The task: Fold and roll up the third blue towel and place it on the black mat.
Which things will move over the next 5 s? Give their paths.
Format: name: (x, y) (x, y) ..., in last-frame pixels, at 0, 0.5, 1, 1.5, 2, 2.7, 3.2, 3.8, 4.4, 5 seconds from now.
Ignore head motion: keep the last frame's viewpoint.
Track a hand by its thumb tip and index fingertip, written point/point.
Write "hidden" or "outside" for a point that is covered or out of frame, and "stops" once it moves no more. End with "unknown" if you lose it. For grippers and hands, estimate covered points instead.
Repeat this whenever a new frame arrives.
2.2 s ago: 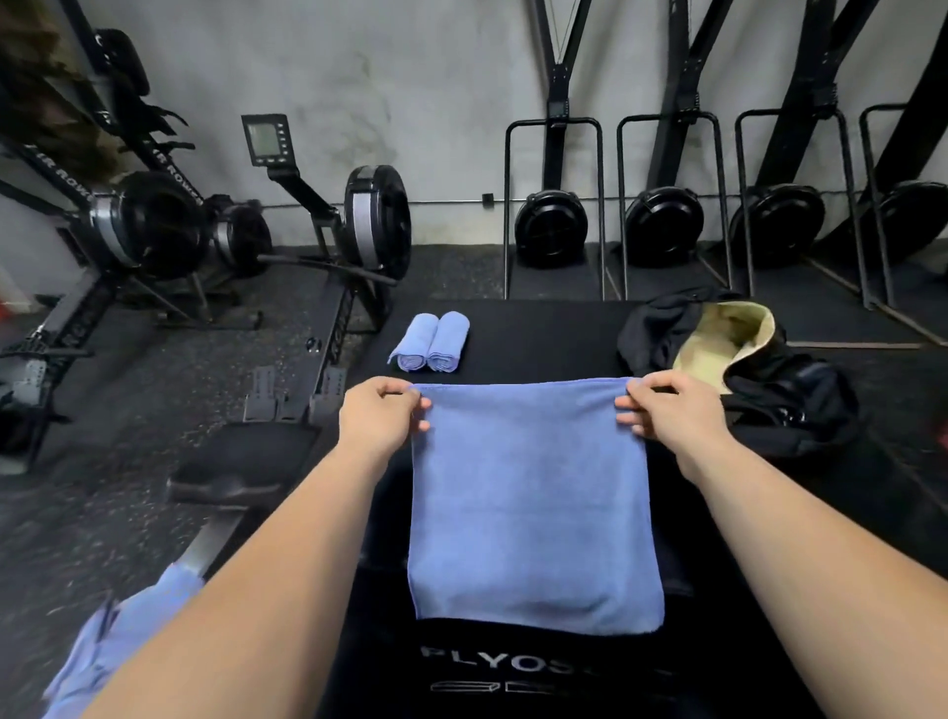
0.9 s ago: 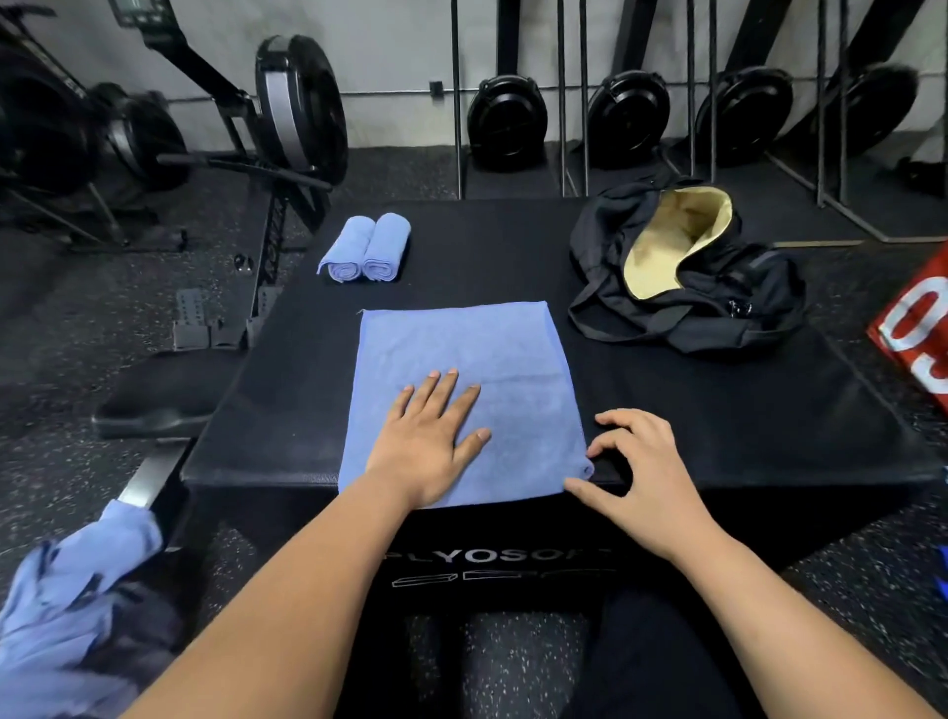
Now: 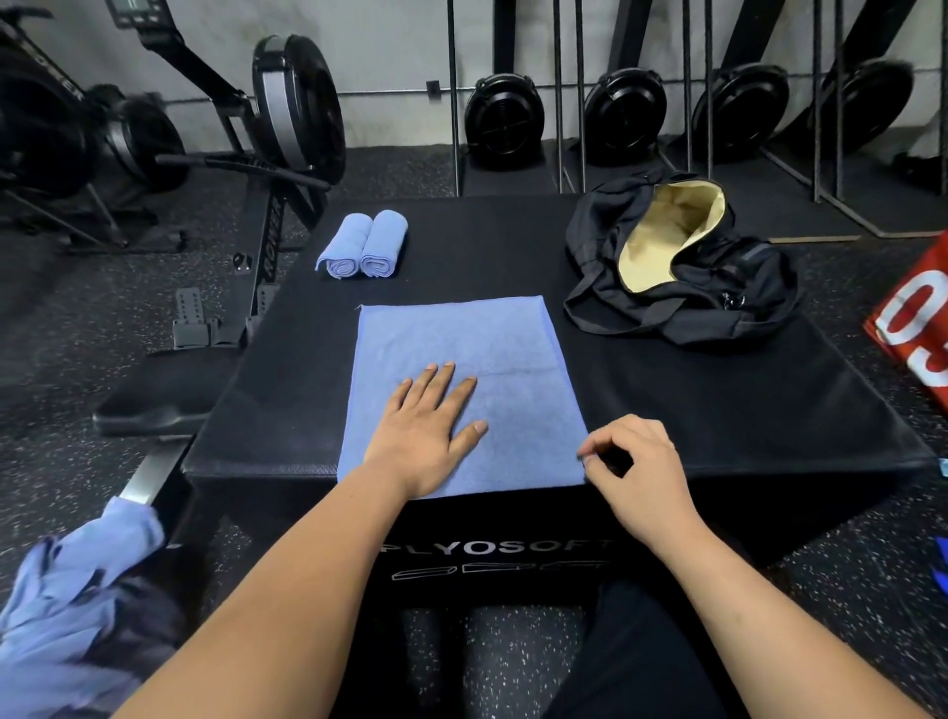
left hand: (479, 419)/(469, 374) (456, 501)/(460, 422) (365, 493)/(380, 444) (351, 454)/(352, 452) (362, 410)/(362, 408) (348, 356)/(352, 363) (361, 389)/(364, 367) (376, 394)/(365, 364) (445, 397)/(425, 353) (440, 403)/(428, 380)
right hand: (590, 463)/(583, 457) (574, 486)/(565, 433) (582, 451)/(570, 433) (590, 427)/(592, 419) (583, 390)/(582, 387) (576, 334)/(577, 331) (576, 370)/(561, 347) (569, 378)/(565, 352) (494, 388)/(503, 347) (492, 397)/(488, 383)

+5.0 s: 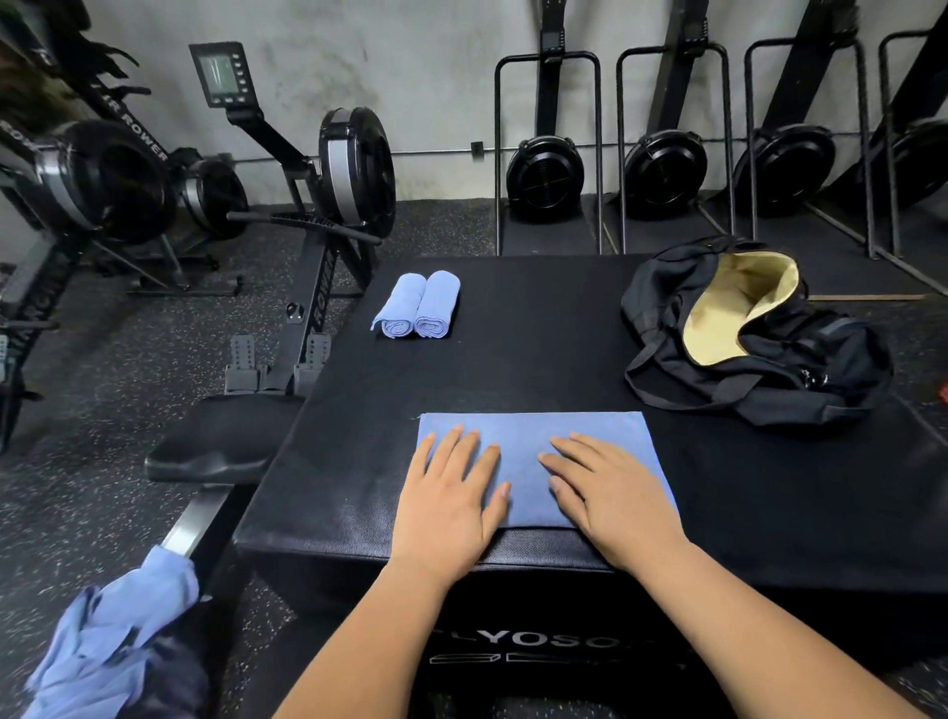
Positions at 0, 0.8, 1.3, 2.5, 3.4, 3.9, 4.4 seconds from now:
blue towel: (533, 467) (557, 437) (539, 430) stops
left hand: (502, 483)/(486, 454) (497, 472)/(480, 429) (496, 480)/(495, 444) (516, 532)/(505, 500) (489, 483)/(477, 478) (499, 489)/(491, 476) (481, 476)/(481, 484)
right hand: (556, 478)/(549, 459) (544, 467)/(538, 429) (526, 444)/(528, 412) (591, 497)/(597, 489) (603, 493)/(622, 493) (599, 494)/(602, 477) (602, 474)/(606, 478)

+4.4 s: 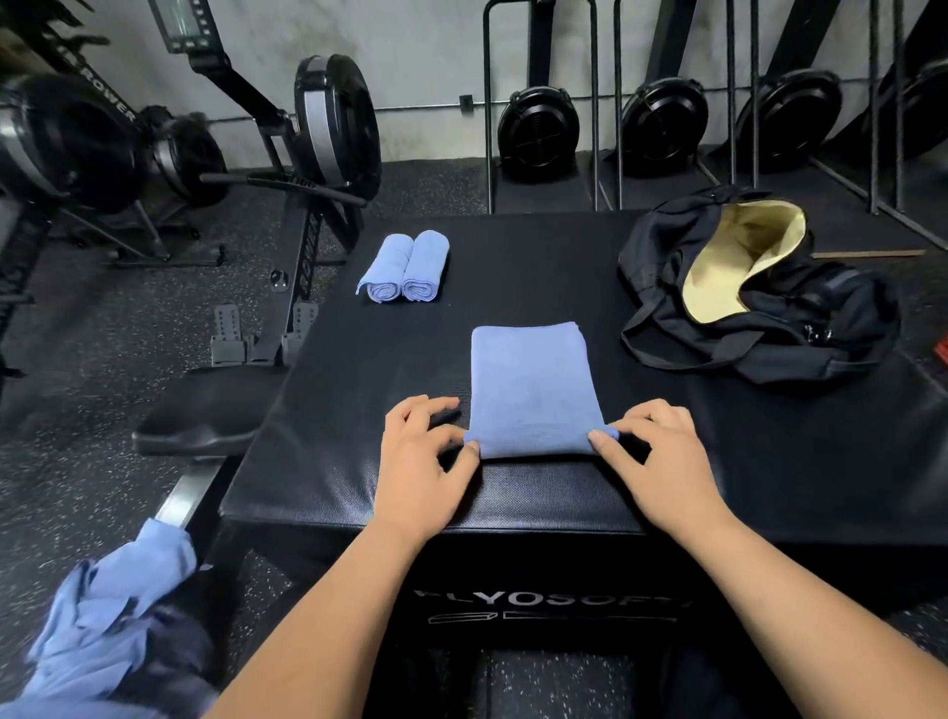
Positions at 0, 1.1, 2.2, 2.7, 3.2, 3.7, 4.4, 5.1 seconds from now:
blue towel: (535, 396) (538, 410) (540, 418) (540, 425) (543, 435) (543, 421) (516, 407) (488, 352)
left hand: (472, 441)/(473, 449) (474, 436)/(471, 453) (476, 437)/(471, 445) (472, 432)/(476, 420) (475, 431)/(471, 445) (477, 410)/(451, 408) (486, 442)/(490, 411) (450, 396)/(438, 361)
right hand: (597, 436)/(602, 440) (605, 437)/(612, 444) (604, 436)/(610, 434) (608, 429)/(604, 419) (599, 436)/(607, 436) (595, 422)/(595, 399) (522, 434)/(535, 415) (490, 391)/(492, 356)

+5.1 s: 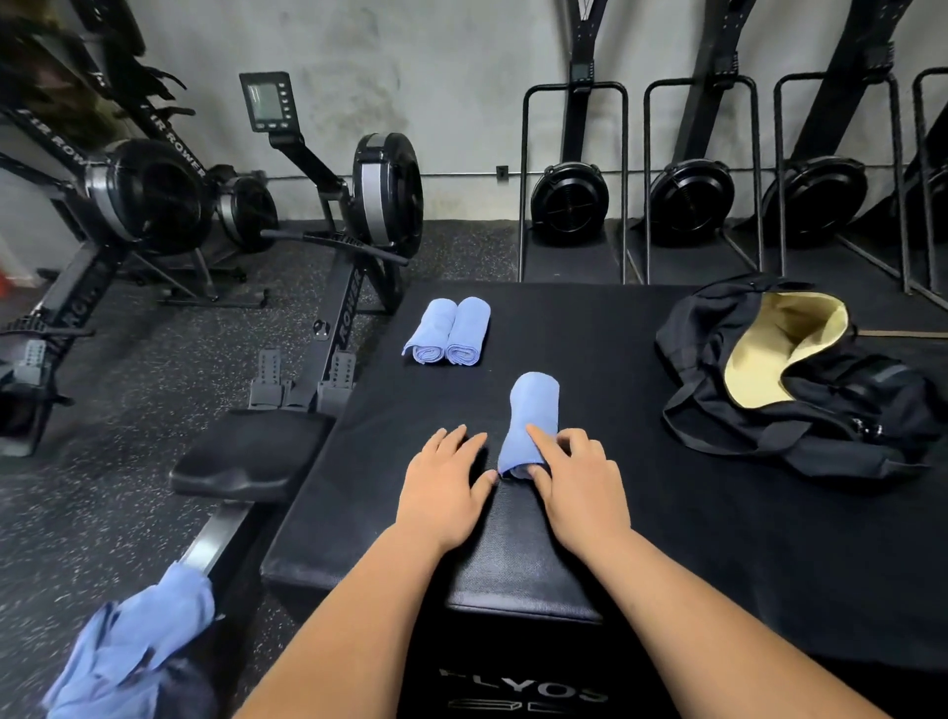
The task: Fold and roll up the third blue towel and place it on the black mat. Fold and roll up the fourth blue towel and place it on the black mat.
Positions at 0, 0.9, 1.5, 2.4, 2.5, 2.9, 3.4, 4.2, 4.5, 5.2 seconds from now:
blue towel: (529, 422) (505, 334) stops
blue towel: hidden hidden hidden outside outside outside outside outside outside (43, 713)
left hand: (493, 467)/(481, 430) (479, 420)/(456, 392) (475, 419)/(454, 396) (245, 559)/(217, 524) (203, 607)/(175, 571) outside outside outside outside outside
right hand: (533, 465)/(535, 430) (506, 362)/(510, 333) (494, 369)/(505, 337) (272, 543)/(288, 487) (218, 597)/(239, 534) outside/(92, 707) outside outside outside (55, 639)/(76, 633)

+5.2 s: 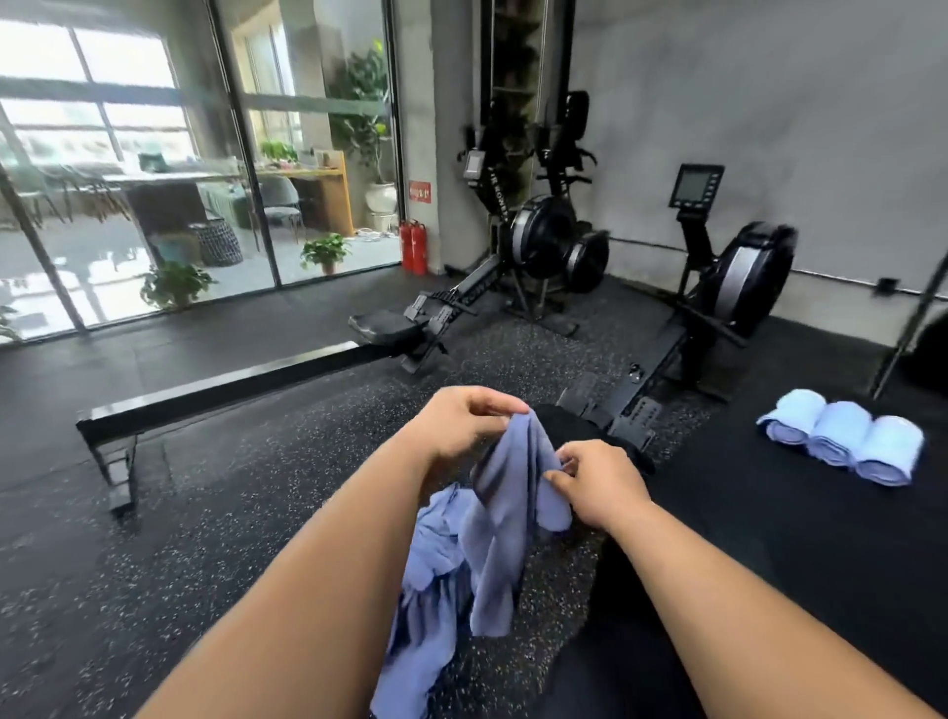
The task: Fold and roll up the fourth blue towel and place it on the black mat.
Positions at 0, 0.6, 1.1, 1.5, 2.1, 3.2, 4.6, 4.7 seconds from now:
blue towel: (508, 511) (789, 500) (861, 621) (861, 636) (897, 654) (910, 634) outside outside
left hand: (501, 433)/(521, 417) (762, 341)/(818, 326) (841, 623)/(850, 621) (853, 602)/(842, 581) (927, 605)/(866, 566) (903, 566)/(888, 574) outside/(922, 692) outside/(908, 698)
right hand: (549, 475)/(558, 479) outside (939, 691)/(940, 649) outside outside outside outside outside

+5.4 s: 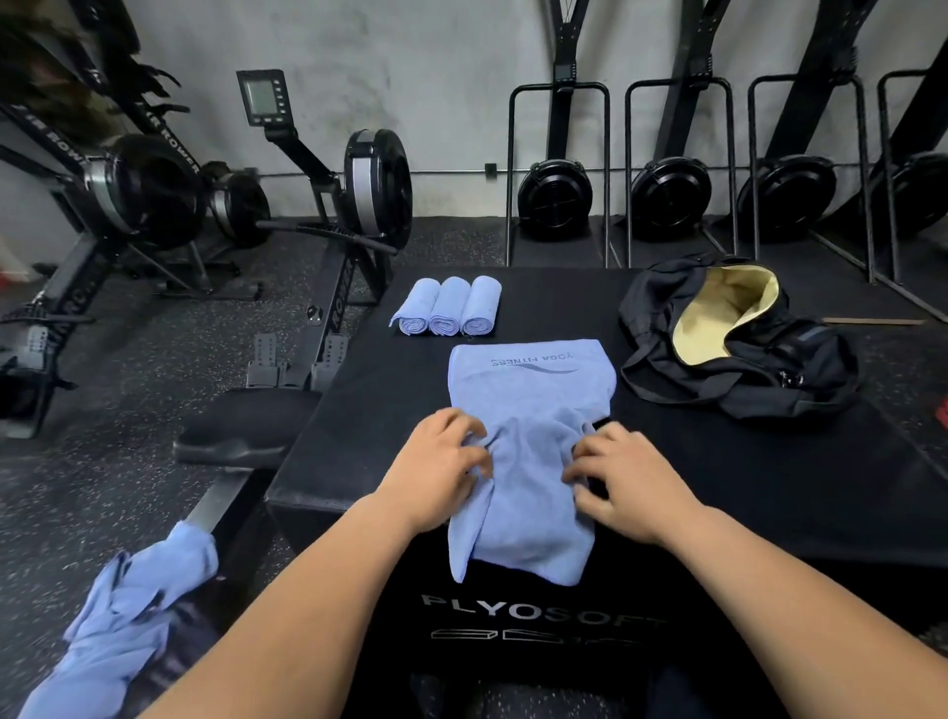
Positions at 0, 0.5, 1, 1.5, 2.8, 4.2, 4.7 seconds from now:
blue towel: (529, 448) (532, 412) (536, 418) (540, 408) (529, 407) (542, 448) (535, 447)
left hand: (469, 477)/(485, 470) (469, 410)/(458, 424) (510, 484)/(516, 468) (492, 405)/(482, 399) (506, 426)/(489, 413) (479, 403)/(472, 415) (464, 365)/(462, 366)
right hand: (572, 494)/(566, 482) (608, 405)/(615, 414) (586, 504)/(587, 473) (621, 406)/(614, 398) (562, 419)/(576, 418) (643, 398)/(644, 398) (616, 372)/(614, 376)

